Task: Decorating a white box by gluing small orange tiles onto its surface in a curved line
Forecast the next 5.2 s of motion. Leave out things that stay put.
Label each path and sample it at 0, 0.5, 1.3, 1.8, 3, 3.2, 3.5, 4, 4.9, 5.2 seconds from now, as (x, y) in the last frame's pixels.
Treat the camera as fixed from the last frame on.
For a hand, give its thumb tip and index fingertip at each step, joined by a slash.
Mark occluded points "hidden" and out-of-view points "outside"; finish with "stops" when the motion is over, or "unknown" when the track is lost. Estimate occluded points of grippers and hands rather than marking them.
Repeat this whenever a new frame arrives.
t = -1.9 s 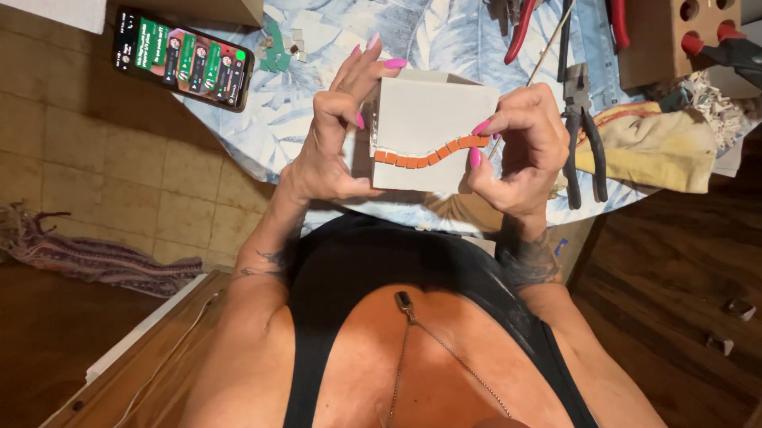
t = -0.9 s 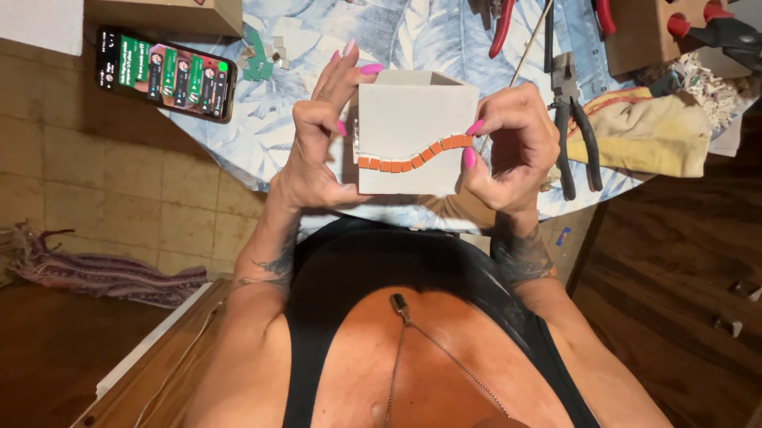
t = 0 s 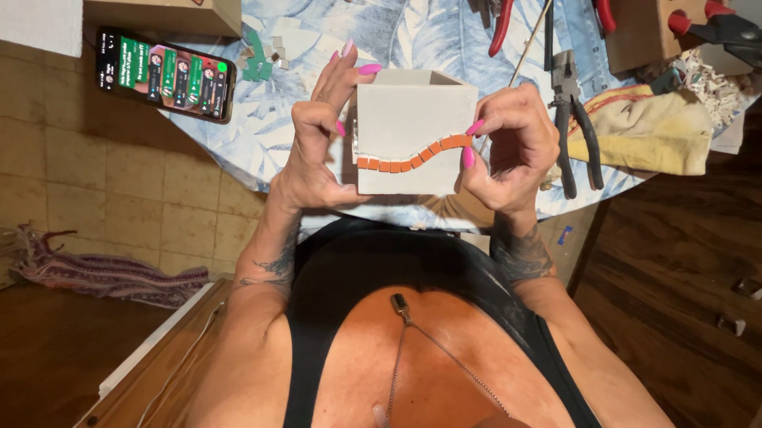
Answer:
white box with orange tiles: (414, 133) (408, 136) (401, 140) (403, 140) (399, 143) (401, 146) (411, 148) (410, 149) stops
wooden toothpick: hidden hidden hidden hidden hidden hidden (597, 126) hidden hidden (629, 182)
left hand: (385, 178)/(333, 132) (380, 189)/(332, 133) (384, 195)/(333, 136) (383, 193)/(333, 136) (383, 197)/(333, 140) (381, 197)/(333, 141) (380, 194)/(336, 148) (379, 196)/(332, 143) (372, 203)/(329, 144) (375, 188)/(324, 148)
right hand: (467, 142)/(479, 129) (446, 155)/(457, 130) (437, 151)/(436, 138) (438, 153)/(436, 138) (422, 162)/(416, 153) (428, 169)/(427, 147) (618, 185)/(633, 115) (464, 186)/(475, 158) (502, 211)/(515, 141) (645, 209)/(650, 164)

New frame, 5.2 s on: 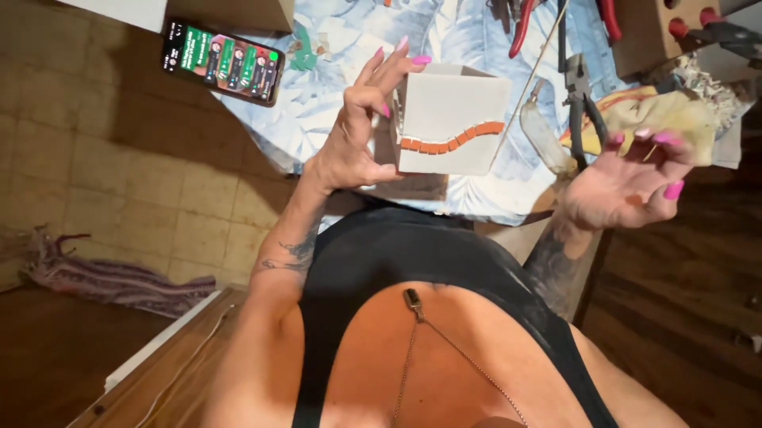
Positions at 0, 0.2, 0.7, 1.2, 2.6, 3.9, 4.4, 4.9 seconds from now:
right hand: (666, 173)/(667, 136) (629, 177)/(640, 149) (493, 137)/(501, 113) (486, 134)/(493, 112) (488, 129)/(487, 117) (493, 135)/(498, 120) (493, 137)/(499, 123) (498, 136)/(511, 115)

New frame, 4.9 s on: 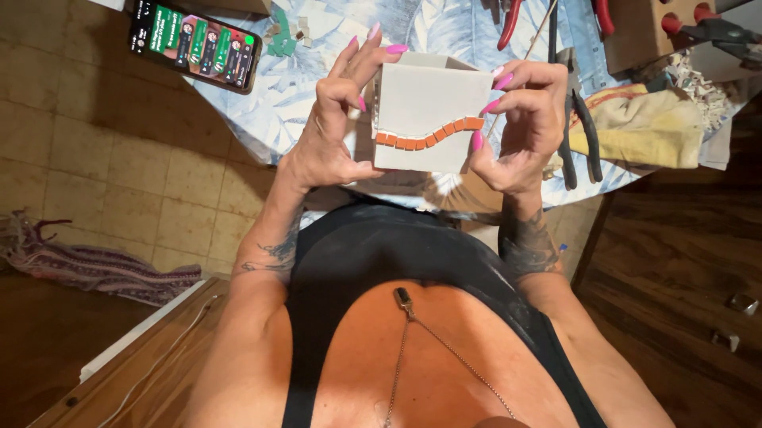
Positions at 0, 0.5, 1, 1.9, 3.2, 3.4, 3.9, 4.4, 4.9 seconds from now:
right hand: (479, 129)/(492, 106) (505, 127)/(526, 102) (606, 150)/(613, 126) (465, 132)/(480, 101) (458, 125)/(458, 110) (456, 125)/(458, 110) (464, 125)/(471, 107) (460, 125)/(471, 108) (466, 128)/(477, 103)

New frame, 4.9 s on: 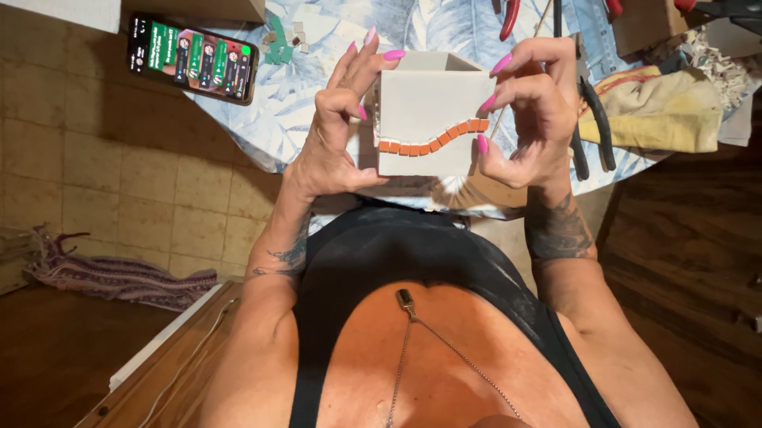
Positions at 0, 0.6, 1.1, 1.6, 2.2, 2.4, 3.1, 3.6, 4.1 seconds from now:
right hand: (478, 129)/(489, 103) (487, 127)/(495, 111) (487, 128)/(494, 112) (497, 128)/(515, 97) (503, 140)/(500, 133) (499, 145)/(500, 132) (487, 138)/(492, 127) (484, 124)/(494, 117) (484, 126)/(494, 119)

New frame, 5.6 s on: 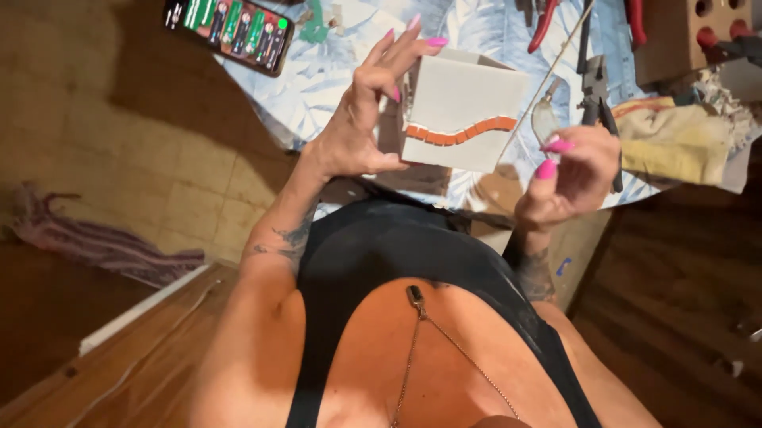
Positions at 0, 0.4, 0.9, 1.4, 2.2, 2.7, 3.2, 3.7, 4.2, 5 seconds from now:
wooden toothpick: (549, 157) (483, 172) (584, 132) (719, 78) hidden hidden hidden hidden hidden hidden
right hand: (547, 156)/(557, 149) (474, 161)/(472, 156) (507, 143)/(521, 132) (736, 169)/(750, 79) (546, 150)/(569, 116) (496, 124)/(507, 103) (495, 122)/(500, 108) (495, 124)/(503, 109) (513, 130)/(534, 94) (585, 140)/(599, 123)

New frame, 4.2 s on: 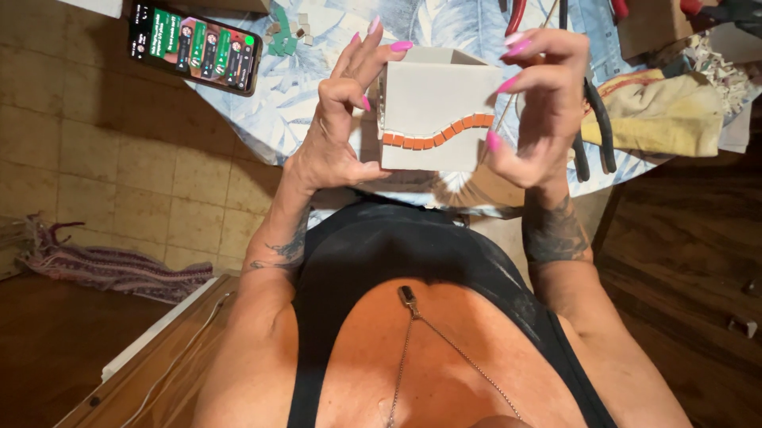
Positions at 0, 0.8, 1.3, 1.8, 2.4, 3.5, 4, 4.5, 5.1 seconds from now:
white box with orange tiles: (437, 112) (434, 110) (436, 105) (435, 109) (431, 60) (422, 30) stops
left hand: (405, 160)/(362, 107) (397, 160)/(355, 109) (407, 161)/(361, 108) (400, 172)/(354, 117) (406, 117)/(347, 45) (318, 143)/(294, 147) (181, 362)/(146, 337) (99, 297)/(109, 254) (111, 236)/(103, 201)
right hand: (490, 126)/(507, 87) (568, 126)/(581, 107) (577, 157)/(581, 141) (479, 195)/(499, 166) (540, 93)/(570, 50) (486, 81)/(480, 78) (248, 163)/(223, 108) (221, 118)/(222, 93) (231, 141)/(213, 110)

